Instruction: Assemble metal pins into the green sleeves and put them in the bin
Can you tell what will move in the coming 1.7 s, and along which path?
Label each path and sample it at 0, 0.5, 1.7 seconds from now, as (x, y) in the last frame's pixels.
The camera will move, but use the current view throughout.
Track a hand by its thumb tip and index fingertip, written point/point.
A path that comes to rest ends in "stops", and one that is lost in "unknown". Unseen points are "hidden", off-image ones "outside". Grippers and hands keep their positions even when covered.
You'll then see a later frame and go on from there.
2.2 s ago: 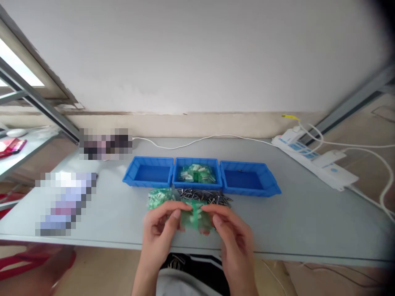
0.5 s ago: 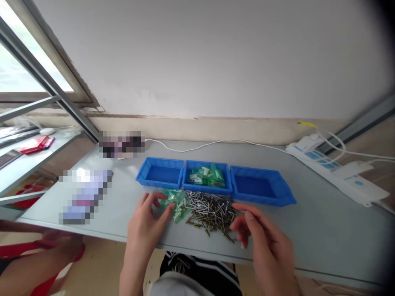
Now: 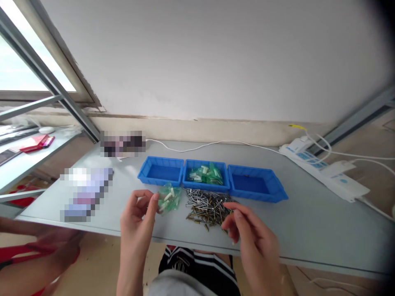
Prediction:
green bag of plastic sleeves: (168, 199) (197, 213) (207, 174)
left hand: (159, 193)/(153, 200) (187, 201)/(185, 207) (156, 190)/(158, 194)
right hand: (236, 208)/(225, 208) (204, 213)/(203, 221) (210, 193)/(203, 185)

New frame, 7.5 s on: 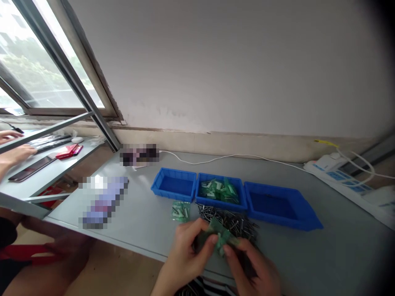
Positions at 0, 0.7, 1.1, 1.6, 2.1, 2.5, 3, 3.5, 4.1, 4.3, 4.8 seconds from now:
green bag of plastic sleeves: (219, 235) (228, 191) (218, 189) stops
green bag of plastic sleeves: (181, 212) (181, 212) (181, 212) (178, 217) (176, 217) (170, 216) (199, 229) (203, 240) (204, 245) (204, 243) (201, 239)
left hand: (213, 235)/(207, 248) (179, 223)/(186, 230) (176, 221)/(178, 214) (179, 219)/(181, 216) (176, 219)/(178, 215) (172, 219)/(173, 217) (195, 215)/(185, 235) (202, 224)/(187, 242) (202, 224)/(186, 241) (202, 223)/(186, 240) (197, 220)/(183, 237)
right hand: (227, 247)/(224, 253) (245, 207)/(243, 204) (247, 228)/(243, 211) (239, 228)/(230, 219) (208, 201)/(202, 185) (224, 223)/(214, 209) unknown

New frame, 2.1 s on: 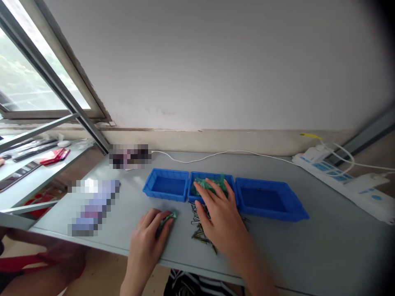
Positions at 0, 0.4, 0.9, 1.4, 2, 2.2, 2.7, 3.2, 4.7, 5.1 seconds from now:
green bag of plastic sleeves: (169, 218) (162, 218) (191, 228) (195, 239) (195, 245) (196, 242) (193, 238) (190, 238) (185, 225) (183, 220)
left hand: (169, 220)/(171, 216) (164, 220)/(166, 218) (187, 215)/(177, 236) (194, 223)/(180, 243) (194, 223)/(179, 241) (194, 222)/(179, 240) (190, 219)/(176, 237) (189, 219)/(176, 237) (180, 214)/(175, 230) (181, 217)/(175, 230)
right hand: (199, 200)/(193, 184) (214, 221)/(204, 208) unknown

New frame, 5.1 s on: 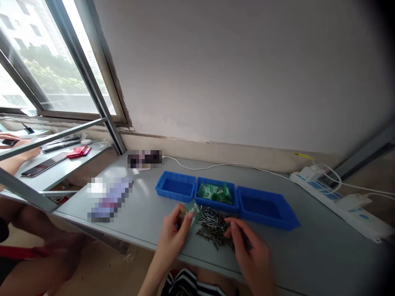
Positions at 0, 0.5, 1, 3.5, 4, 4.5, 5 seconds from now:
green bag of plastic sleeves: (192, 214) (194, 218) (193, 212) hidden (204, 234) (260, 193) (216, 192)

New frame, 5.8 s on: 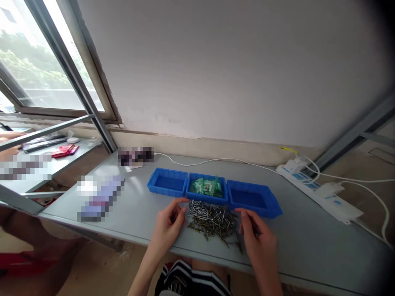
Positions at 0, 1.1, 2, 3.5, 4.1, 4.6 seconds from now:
left hand: (186, 207)/(189, 203) (190, 212)/(193, 200) (189, 211)/(193, 200) (188, 210)/(188, 200) (192, 213)/(189, 201) (196, 217)/(198, 208)
right hand: (242, 213)/(236, 213) (243, 213)/(236, 213) (241, 215)/(237, 215) (243, 212)/(235, 214) (242, 213)/(232, 215) (234, 213)/(226, 216)

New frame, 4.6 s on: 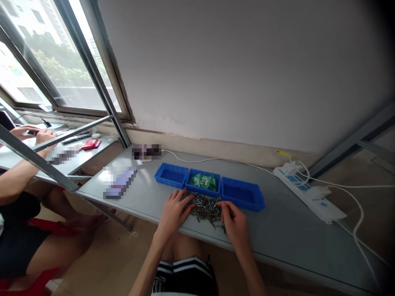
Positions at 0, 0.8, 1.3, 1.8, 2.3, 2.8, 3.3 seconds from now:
left hand: (192, 203)/(194, 197) (192, 204)/(195, 197) (187, 196)/(193, 193) (149, 179)/(150, 182) (159, 182)/(159, 190) (159, 182)/(159, 189) (162, 186)/(162, 191)
right hand: (222, 203)/(217, 205) (232, 200)/(227, 202) (229, 201)/(222, 204) (228, 198)/(225, 202) (208, 202)/(210, 202) (209, 202)/(210, 202) (205, 204)/(204, 202)

